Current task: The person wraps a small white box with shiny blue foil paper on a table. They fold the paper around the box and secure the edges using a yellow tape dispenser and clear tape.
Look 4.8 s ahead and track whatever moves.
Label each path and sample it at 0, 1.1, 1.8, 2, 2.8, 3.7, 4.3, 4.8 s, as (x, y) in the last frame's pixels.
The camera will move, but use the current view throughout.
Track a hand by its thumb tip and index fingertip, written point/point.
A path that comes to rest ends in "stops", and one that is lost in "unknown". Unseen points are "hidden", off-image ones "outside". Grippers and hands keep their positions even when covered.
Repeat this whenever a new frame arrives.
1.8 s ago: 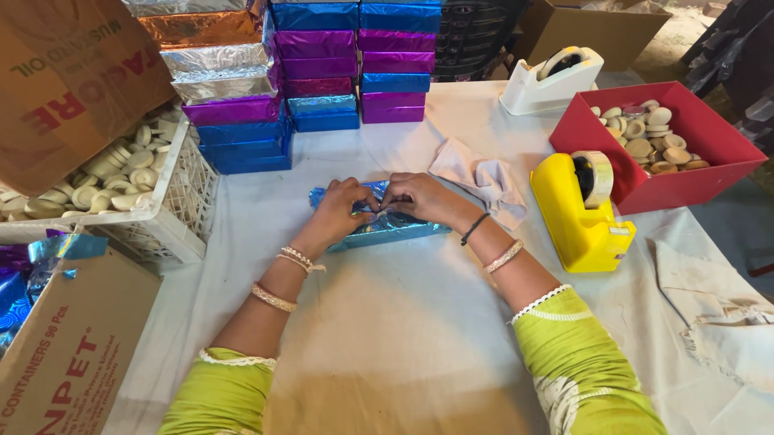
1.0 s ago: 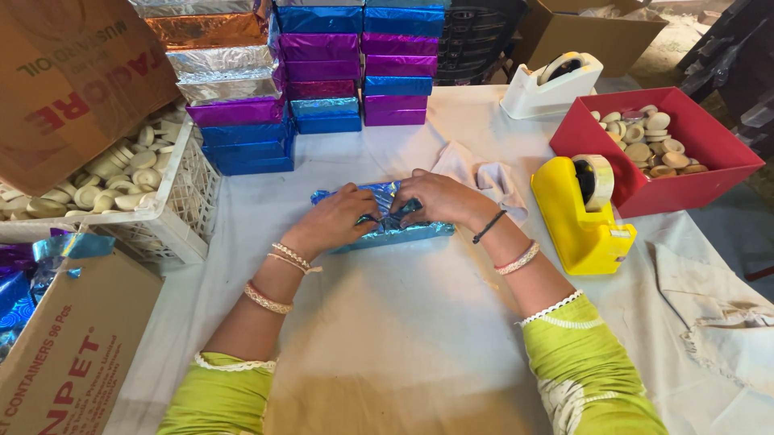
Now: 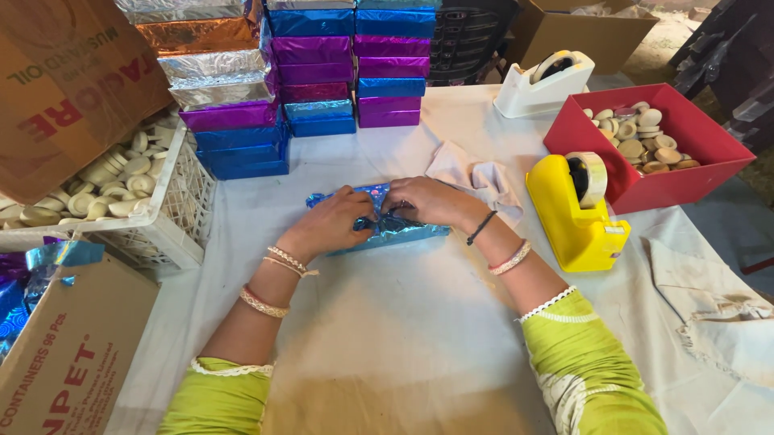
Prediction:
left hand: (369, 236)/(371, 222) (374, 227)/(374, 211) stops
right hand: (398, 217)/(385, 213) (392, 231)/(387, 215) (385, 226)/(387, 213) (384, 225)/(387, 213) (396, 218)/(383, 209) (389, 220)/(388, 211) stops

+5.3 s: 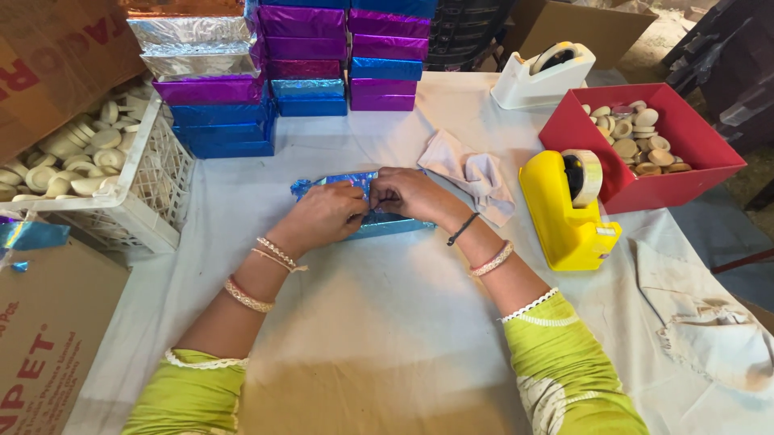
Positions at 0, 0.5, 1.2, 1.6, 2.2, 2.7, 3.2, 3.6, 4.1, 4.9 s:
box wrapped in shiny blue foil: (368, 207) (368, 206) (367, 206) (368, 193) (373, 194) (367, 189) (373, 190) (373, 191) (374, 189) (381, 189)
small piece of clear tape: hidden hidden hidden hidden hidden hidden hidden (602, 221) (606, 224) (609, 236)
left hand: (358, 217)/(355, 216) (353, 226)/(357, 222) (357, 236)/(364, 220) (352, 232)/(366, 208) (357, 227)/(370, 207) (355, 223)/(369, 201) (358, 225)/(374, 203) (359, 225)/(373, 205) (359, 225)/(373, 204) (365, 224)/(377, 205)
right hand: (378, 212)/(378, 205) (387, 220)/(378, 214) (392, 238)/(377, 213) (395, 218)/(381, 202) (415, 177)/(414, 166) (619, 212)/(621, 206) (604, 217)/(610, 218) (606, 212)/(603, 217) (614, 217)/(615, 218) (618, 235)/(629, 237)

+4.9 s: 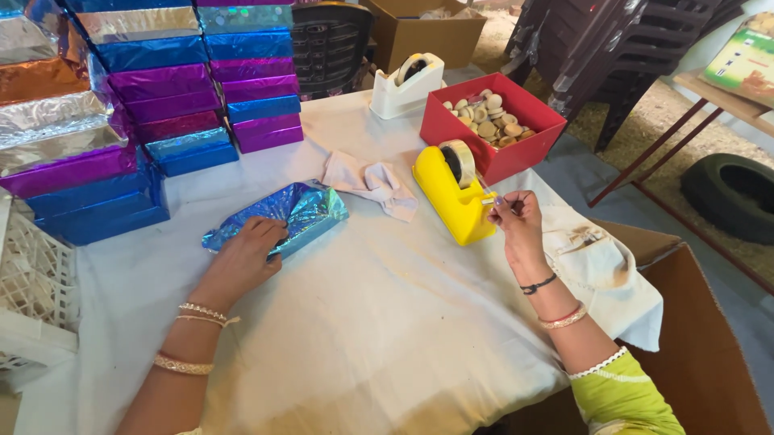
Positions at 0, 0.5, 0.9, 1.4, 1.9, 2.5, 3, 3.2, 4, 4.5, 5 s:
small piece of clear tape: (492, 203) (491, 205) (494, 206) (493, 207) (480, 220) (287, 203) (282, 210) (282, 212) hidden hidden hidden
right hand: (498, 200)/(507, 199) (497, 206)/(506, 206) (497, 208)/(509, 209) (493, 209)/(507, 209) (479, 218)/(490, 218) (287, 210)/(291, 202) (289, 221)/(284, 211) (288, 222)/(282, 213) (296, 224)/(289, 222) (295, 226)/(291, 223) (303, 224)/(295, 209)

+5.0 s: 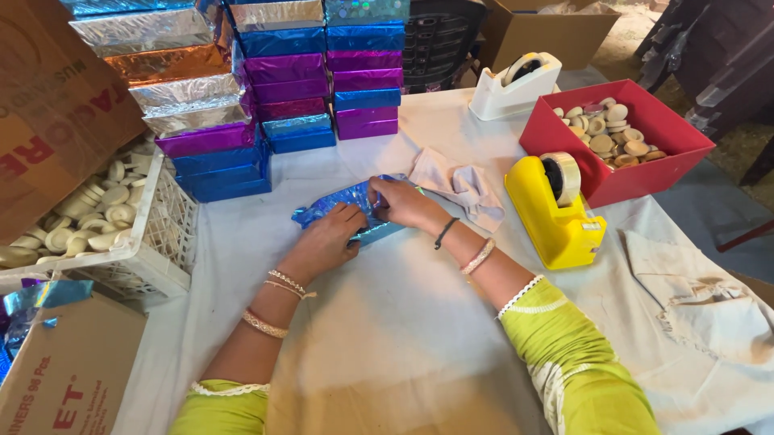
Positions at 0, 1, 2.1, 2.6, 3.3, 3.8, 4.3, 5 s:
box wrapped in shiny blue foil: (360, 210) (367, 212) (363, 200) (379, 169) (383, 177) (388, 182) (392, 183) (387, 190)
left hand: (357, 247)/(361, 230) (364, 243)/(368, 214) (365, 196)/(339, 184) (380, 160)/(354, 132) (379, 154)/(360, 132) stops
right hand: (380, 215)/(375, 199) (413, 193)/(423, 174) (388, 197)/(398, 209) (395, 173)/(407, 141) (397, 159)/(398, 132) (405, 151)/(413, 135) (408, 157)/(416, 123) (396, 161)/(396, 147)

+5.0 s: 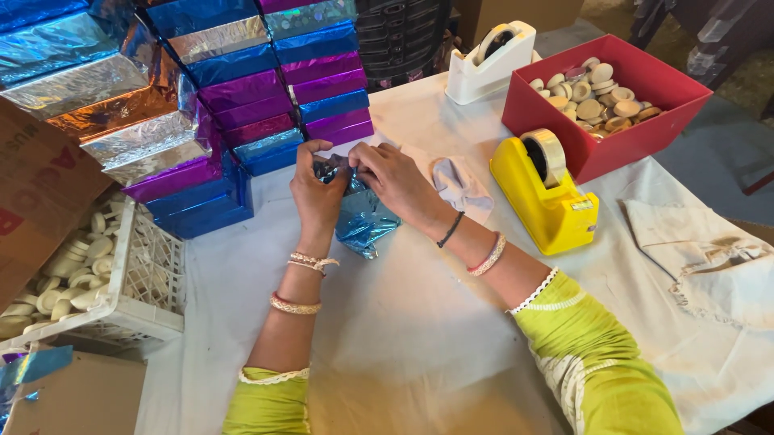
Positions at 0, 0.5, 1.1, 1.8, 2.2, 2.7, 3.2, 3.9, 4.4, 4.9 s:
left hand: (345, 165)/(327, 147) (332, 158)/(311, 139) (320, 177)/(305, 178) (325, 190)/(317, 189) (330, 190)/(329, 185) (337, 197)/(345, 187) (336, 185)/(339, 175) (345, 193)/(354, 172) (364, 209)/(367, 183) (365, 211)/(365, 197)
right hand: (362, 174)/(358, 160) (362, 188)/(356, 178) (367, 195)/(346, 185) (366, 194)/(343, 187) (364, 192)/(342, 183) (363, 186)/(359, 160) (368, 186)/(355, 182) (366, 183)/(363, 161) (386, 170)/(374, 149) (371, 169)/(361, 141)

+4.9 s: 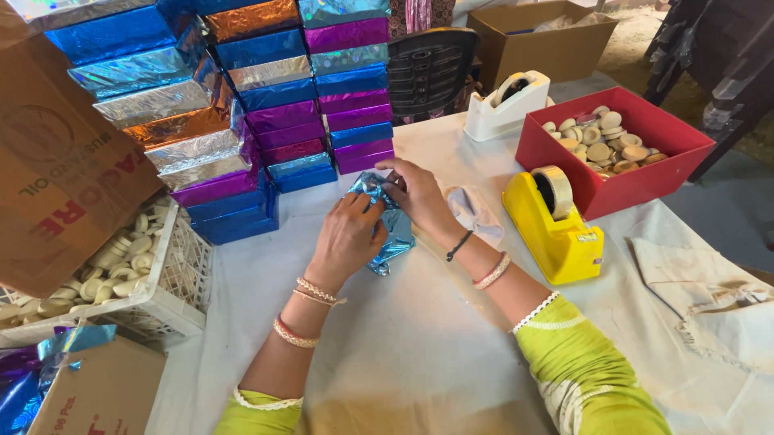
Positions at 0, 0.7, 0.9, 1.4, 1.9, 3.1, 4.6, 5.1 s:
left hand: (378, 223)/(379, 212) (358, 201)/(356, 179) (348, 195)/(351, 171) (342, 191)/(341, 165) (347, 186)/(348, 173) (360, 190)/(351, 177) (356, 203)/(360, 198) (357, 204)/(359, 197)
right hand: (386, 188)/(380, 164) (392, 185)/(392, 165) (391, 186)/(386, 164) (390, 183)/(381, 166) (384, 183)/(375, 166) (378, 185)/(374, 168) (386, 209)/(381, 197) (389, 207)/(383, 200)

